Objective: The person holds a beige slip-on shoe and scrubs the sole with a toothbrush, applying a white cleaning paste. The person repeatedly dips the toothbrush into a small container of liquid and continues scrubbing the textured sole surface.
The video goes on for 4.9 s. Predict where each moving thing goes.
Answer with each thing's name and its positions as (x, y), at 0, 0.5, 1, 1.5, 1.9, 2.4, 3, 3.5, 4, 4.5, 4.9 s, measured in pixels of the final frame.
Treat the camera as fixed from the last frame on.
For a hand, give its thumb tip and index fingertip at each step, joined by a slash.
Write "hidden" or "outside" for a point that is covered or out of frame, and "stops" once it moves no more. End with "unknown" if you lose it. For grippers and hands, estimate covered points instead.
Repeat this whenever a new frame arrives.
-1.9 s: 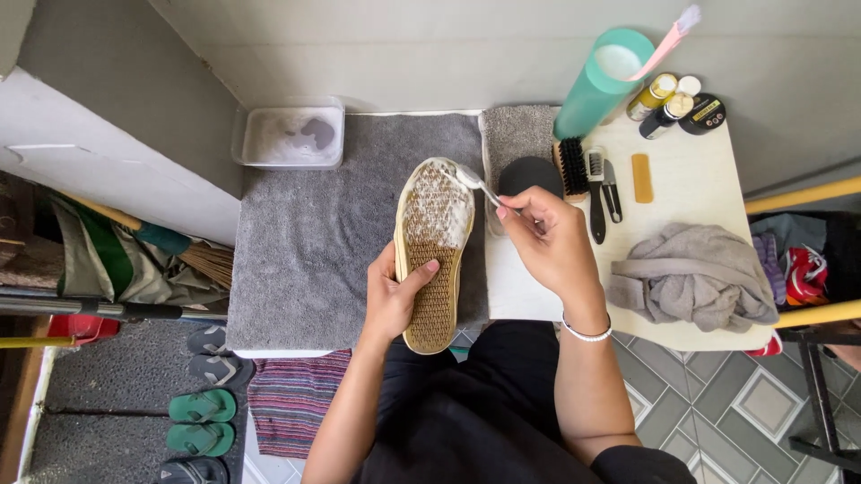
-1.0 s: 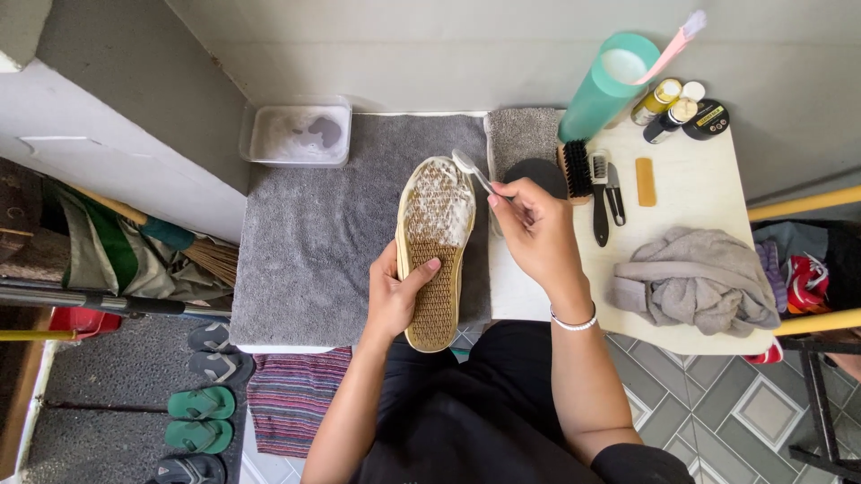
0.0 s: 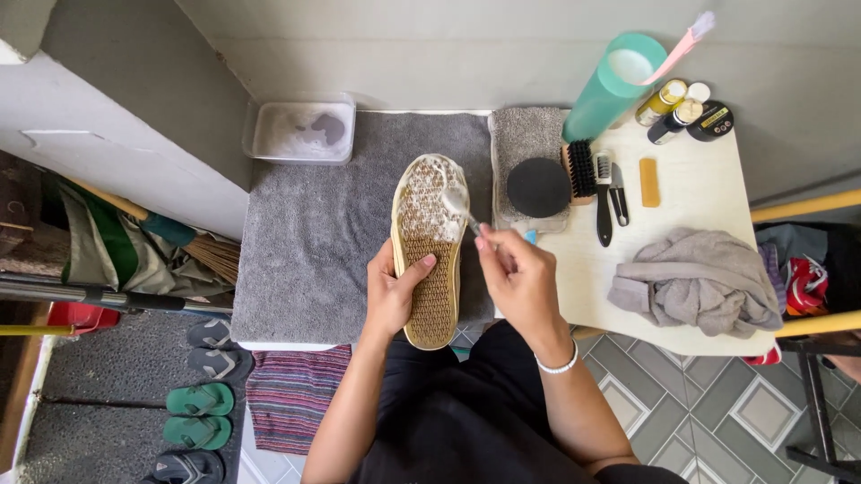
beige slip-on shoe: (430, 249) (430, 249) (432, 250) (433, 249) (434, 249) (434, 248) (434, 247) (432, 247) (432, 249) (436, 250) (446, 239)
clear toothbrush with white head: (476, 227) (485, 212) (484, 194) (474, 191) (474, 190) (473, 178) (457, 184) (451, 196) (460, 216) (463, 228) (494, 216)
left hand: (450, 249)/(423, 261) (448, 250)/(421, 262) (454, 250)/(425, 261) (455, 250)/(426, 262) (456, 249)/(427, 261) (456, 250)/(428, 262) (454, 249)/(425, 261) (453, 249)/(425, 259) (454, 248)/(427, 260) (457, 248)/(429, 259) (464, 237)/(439, 247)
right hand: (486, 237)/(480, 239) (494, 225)/(487, 226) (487, 210)/(482, 211) (483, 201)/(478, 200) (483, 197)/(477, 196) (480, 192)/(476, 189) (471, 197)/(465, 195) (464, 218)/(457, 216) (466, 234)/(459, 235) (474, 240)/(468, 236) (499, 236)/(496, 224)

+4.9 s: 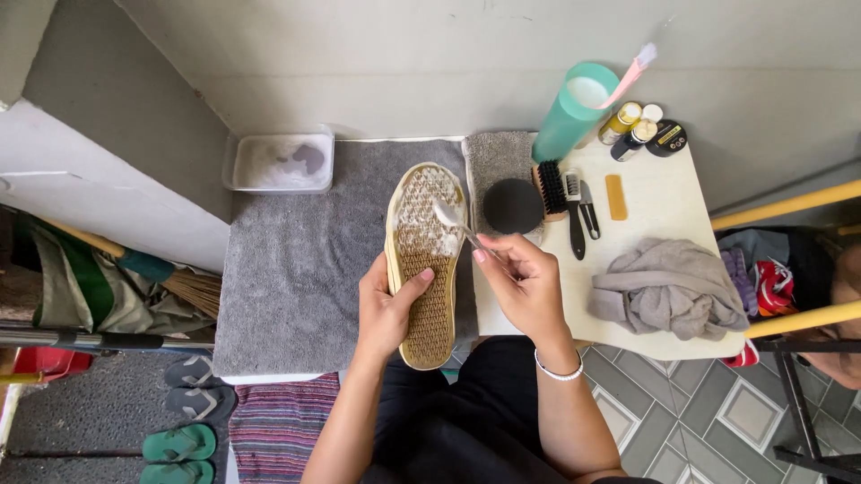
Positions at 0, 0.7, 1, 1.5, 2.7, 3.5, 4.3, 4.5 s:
beige slip-on shoe: (426, 262) (439, 232) (446, 231) (446, 242) (424, 248) (410, 244) (425, 248) (422, 247)
clear toothbrush with white head: (472, 238) (480, 235) (456, 244) (472, 227) (492, 227) (459, 255) (455, 241) (438, 243)
left hand: (444, 259)/(421, 271) (443, 247)/(435, 230) (447, 251)/(437, 230) (453, 256)/(442, 250) (436, 260)/(421, 253) (427, 260)/(407, 245) (436, 270)/(418, 254) (436, 268)/(421, 253)
right hand: (478, 257)/(474, 246) (489, 252)/(482, 240) (476, 259)/(467, 249) (475, 256)/(467, 249) (497, 248)/(494, 233) (464, 275)/(460, 264) (458, 261)/(453, 255) (445, 265)/(438, 262)

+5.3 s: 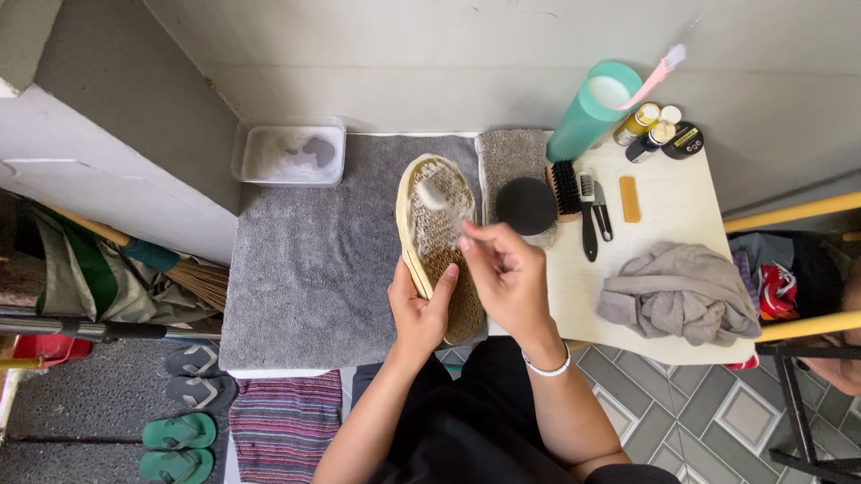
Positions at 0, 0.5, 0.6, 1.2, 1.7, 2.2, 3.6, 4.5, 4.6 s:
clear toothbrush with white head: (456, 221) (463, 196) (455, 201) (451, 203) (496, 234) (458, 195) (481, 199) (466, 239) (488, 226)
right hand: (468, 240)/(462, 235) (468, 220)/(460, 223) (472, 216)/(462, 219) (466, 221)/(457, 220) (500, 251)/(499, 246) (472, 211)/(468, 213) (493, 215)/(489, 218) (486, 242)/(481, 247) (500, 241)/(493, 243)

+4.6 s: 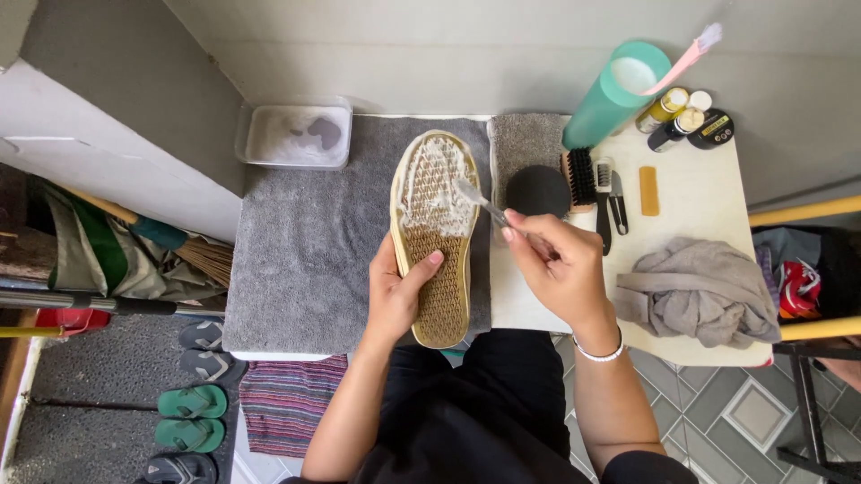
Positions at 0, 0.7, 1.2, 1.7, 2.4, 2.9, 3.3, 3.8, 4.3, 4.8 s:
beige slip-on shoe: (436, 238) (432, 254) (430, 258) (431, 259) (441, 262) (442, 264) (445, 264) (444, 265) (442, 266) (437, 261)
clear toothbrush with white head: (496, 215) (486, 235) (490, 226) (488, 221) (484, 200) (486, 199) (471, 225) (478, 226) (475, 238) (478, 252)
left hand: (446, 248)/(428, 239) (440, 272)/(434, 241) (444, 274)/(437, 246) (441, 277)/(433, 246) (447, 283)/(440, 255) (447, 276)/(442, 251) (450, 276)/(444, 254) (448, 274)/(443, 256) (449, 275)/(444, 258) (446, 276)/(437, 253)
right hand: (508, 231)/(501, 233) (503, 253)/(494, 250) (507, 242)/(499, 241) (509, 230)/(500, 228) (492, 225)/(486, 224) (498, 221)/(489, 222) (481, 250)/(473, 249) (492, 247)/(484, 245) (497, 242)/(489, 240) (504, 247)/(497, 247)

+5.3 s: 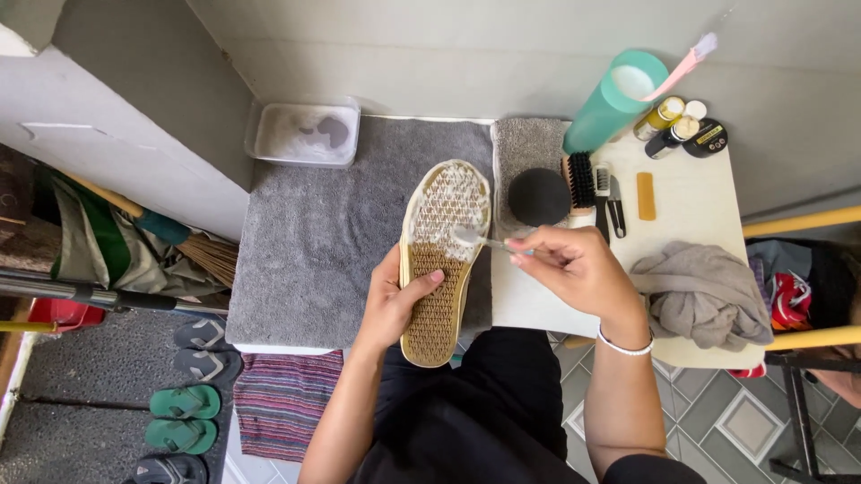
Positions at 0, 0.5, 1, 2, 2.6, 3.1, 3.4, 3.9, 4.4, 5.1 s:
beige slip-on shoe: (440, 261) (440, 261) (439, 265) (442, 265) (442, 263) (446, 266) (465, 283) (472, 283) (465, 274) (453, 272)
clear toothbrush with white head: (500, 245) (507, 254) (521, 231) (512, 238) (506, 265) (520, 246) (545, 255) (535, 261) (526, 259) (534, 239)
left hand: (446, 266)/(437, 252) (444, 275)/(441, 241) (439, 279)/(436, 239) (440, 276)/(438, 239) (443, 276)/(438, 239) (449, 278)/(446, 241) (464, 288)/(464, 257) (476, 294)/(472, 266) (466, 286)/(466, 254) (452, 282)/(450, 246)
right hand: (523, 255)/(516, 251) (528, 266)/(522, 263) (532, 255)/(524, 253) (527, 260)/(519, 255) (528, 271)/(520, 265) (534, 270)/(527, 265) (550, 280)/(543, 276) (556, 272)/(548, 266) (552, 269)/(541, 263) (547, 271)/(537, 267)

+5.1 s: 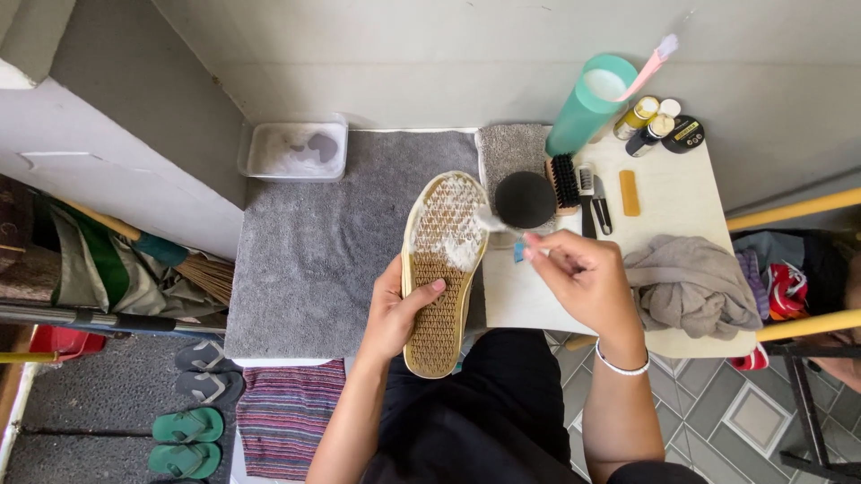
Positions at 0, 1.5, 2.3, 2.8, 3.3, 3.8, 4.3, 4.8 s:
beige slip-on shoe: (441, 272) (429, 256) (437, 254) (434, 255) (435, 255) (434, 249) (440, 255) (441, 255)
clear toothbrush with white head: (517, 235) (495, 256) (491, 249) (492, 238) (487, 232) (437, 268) (466, 229) (465, 222)
left hand: (441, 281)/(437, 247) (447, 263)/(431, 262) (453, 272)/(420, 242) (448, 274)/(421, 241) (450, 274)/(424, 240) (451, 278)/(431, 251) (458, 274)/(433, 241) (459, 276)/(426, 237)
right hand: (531, 265)/(521, 262) (499, 277)/(497, 268) (496, 272)/(491, 268) (497, 261)/(491, 253) (490, 253)/(485, 247) (453, 275)/(450, 269) (468, 249)/(463, 247) (472, 243)/(465, 241)

